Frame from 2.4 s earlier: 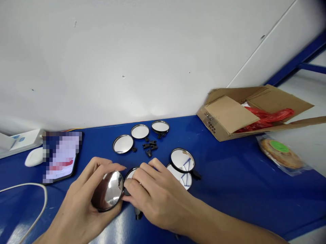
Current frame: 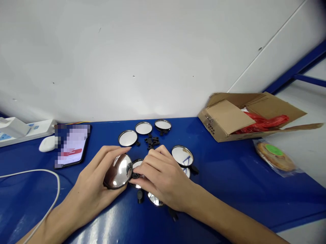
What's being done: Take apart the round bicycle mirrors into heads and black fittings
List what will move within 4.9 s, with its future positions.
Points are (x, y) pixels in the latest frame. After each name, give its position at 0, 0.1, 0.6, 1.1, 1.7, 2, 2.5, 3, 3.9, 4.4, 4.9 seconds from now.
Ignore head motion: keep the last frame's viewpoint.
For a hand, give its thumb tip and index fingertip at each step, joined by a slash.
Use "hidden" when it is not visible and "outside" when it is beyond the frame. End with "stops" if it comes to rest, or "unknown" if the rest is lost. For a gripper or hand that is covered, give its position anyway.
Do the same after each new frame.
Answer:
round black-rimmed mirror head: (118, 171) (123, 160) (146, 129) (143, 127) stops
round black-rimmed mirror head: (140, 172) (140, 172) (140, 172) (140, 172) (140, 172) (140, 175) (128, 179) (123, 168) (122, 185) (115, 214) (114, 183)
black plastic mirror fitting: (141, 196) (141, 196) (141, 196) (141, 196) (141, 196) (141, 197) (140, 195) (142, 177) (139, 206) (137, 226) (156, 151)
left hand: (122, 171)/(129, 149) (122, 166)/(124, 140) (124, 162)/(121, 137) (126, 166)/(125, 143) (123, 190)/(149, 168) (130, 188)/(146, 159) (128, 188)/(138, 161) (129, 174)/(128, 150) (127, 184)/(137, 167) (109, 225)/(131, 186) (125, 187)/(127, 161)
right hand: (130, 177)/(138, 174) (135, 168)/(141, 166) (149, 134)/(155, 139) (146, 132)/(151, 136) (159, 141)/(158, 146) (160, 144)/(157, 150) (150, 158)/(149, 166) (135, 181)/(143, 175) (136, 182)/(147, 185) (136, 227)/(143, 224) (152, 152)/(154, 152)

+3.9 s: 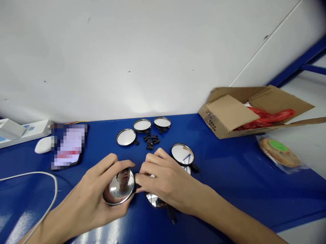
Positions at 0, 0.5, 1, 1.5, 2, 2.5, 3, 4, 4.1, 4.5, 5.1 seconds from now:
round black-rimmed mirror head: (119, 186) (114, 216) (112, 184) (110, 173) (123, 176) (127, 167) (165, 122) (163, 120) stops
black plastic mirror fitting: (138, 207) (136, 228) (155, 150) (161, 144) hidden hidden hidden hidden hidden hidden hidden
left hand: (125, 185)/(135, 167) (108, 226)/(129, 187) (123, 188)/(125, 161) (121, 173)/(125, 158) (129, 180)/(137, 153) (127, 178)/(133, 150) (126, 173)/(131, 150) (130, 175)/(137, 154) (130, 175)/(137, 155) (132, 197)/(155, 182) (133, 207)/(159, 194)
right hand: (134, 183)/(145, 185) (134, 231)/(141, 227) (151, 151)/(153, 151) (161, 146)/(157, 137) (139, 175)/(131, 172) (144, 169)/(138, 168) (171, 125)/(168, 127) (167, 128)/(164, 126) (167, 128)/(164, 125) (168, 129)/(163, 128) (164, 135)/(158, 135)

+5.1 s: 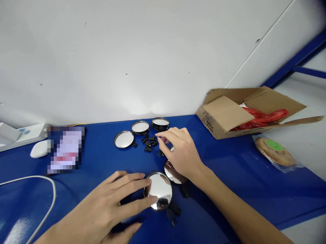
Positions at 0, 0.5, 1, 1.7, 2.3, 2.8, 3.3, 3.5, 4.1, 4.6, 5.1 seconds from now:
round black-rimmed mirror head: (158, 191) (147, 194) (138, 198) (125, 174) (120, 189) (116, 213) (112, 208) (111, 207) (103, 218) (107, 184) (112, 185)
black plastic mirror fitting: (171, 218) (161, 217) (153, 217) (144, 175) (134, 187) (135, 211) (135, 213) (134, 214) (134, 218) (156, 146) (157, 148)
black plastic mirror fitting: (176, 209) (165, 207) (159, 205) stops
left hand: (131, 211)/(157, 197) (129, 215)/(145, 216) (134, 212)/(148, 182) (130, 182)/(125, 156) (127, 188)/(137, 170) (117, 224)/(119, 223) (122, 212)/(131, 189) (117, 212)/(132, 198) (117, 224)/(129, 216) (122, 182)/(125, 165) (126, 186)/(128, 168)
right hand: (161, 137)/(155, 137) (160, 139)/(154, 141) (158, 141)/(154, 144) (136, 178)/(141, 176) (125, 193)/(141, 189) (126, 231)/(138, 230) (117, 214)/(137, 217) (118, 211)/(137, 210) (126, 215)/(138, 219) (155, 147)/(153, 146) (158, 150)/(154, 149)

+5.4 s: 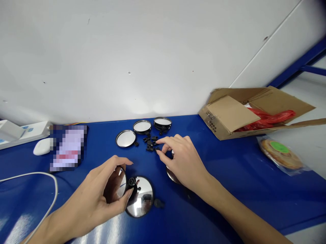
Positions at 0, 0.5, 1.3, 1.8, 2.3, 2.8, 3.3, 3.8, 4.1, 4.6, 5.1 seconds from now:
round black-rimmed mirror head: (115, 184) (116, 186) (115, 191) (147, 132) (144, 124) stops
round black-rimmed mirror head: (139, 197) (139, 197) (139, 197) (139, 197) (135, 199) (133, 197) (126, 173) (121, 183) stops
black plastic mirror fitting: (159, 203) (159, 203) (159, 203) (159, 203) (158, 203) (155, 201) (145, 171) (145, 175) (146, 177) (146, 182) (159, 144)
left hand: (129, 187)/(130, 168) (130, 189)/(132, 169) (133, 196)/(132, 162) (129, 181)/(124, 144) (132, 214)/(141, 161) (126, 210)/(143, 167) (127, 185)/(126, 148) (125, 187)/(134, 160) (129, 188)/(137, 184) (125, 186)/(138, 187) (123, 184)/(145, 179)
right hand: (160, 149)/(156, 147) (167, 140)/(157, 142) (138, 181)/(133, 190) (155, 136)/(156, 139) (149, 127)/(149, 131) (149, 135)/(145, 133) (137, 175)/(145, 172) (117, 194)/(136, 186) (120, 198)/(136, 191) (130, 189)/(138, 193) (156, 145)/(154, 144)

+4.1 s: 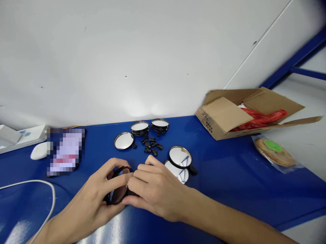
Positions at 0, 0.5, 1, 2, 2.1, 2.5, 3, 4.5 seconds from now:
round black-rimmed mirror head: (118, 186) (118, 186) (118, 186) (117, 183) (117, 182) (117, 181) (117, 179) (123, 140)
black plastic mirror fitting: (143, 178) (144, 183) (157, 145) hidden hidden hidden hidden hidden
left hand: (127, 190)/(135, 185) (123, 189)/(136, 188) (121, 186)/(143, 180) (121, 182)/(132, 164) (120, 184)/(131, 164) (124, 182)/(131, 163) (121, 179)/(129, 161) (94, 142)/(83, 125)
right hand: (118, 200)/(134, 193) (127, 191)/(136, 194) (154, 147)/(151, 145) (135, 180)/(127, 180) (136, 183)/(126, 184) (128, 191)/(129, 188) (126, 188)/(135, 184) (133, 149)/(137, 149)

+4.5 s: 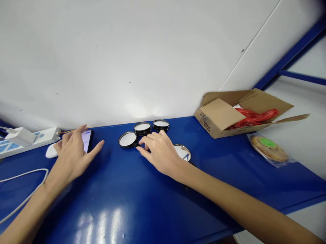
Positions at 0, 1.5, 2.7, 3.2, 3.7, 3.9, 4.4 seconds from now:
right hand: (137, 147)/(141, 147) (165, 144)/(161, 149) (165, 144)/(161, 149) (165, 144)/(162, 150) (166, 143)/(168, 151) (170, 140)/(173, 144) (167, 154)/(172, 148)

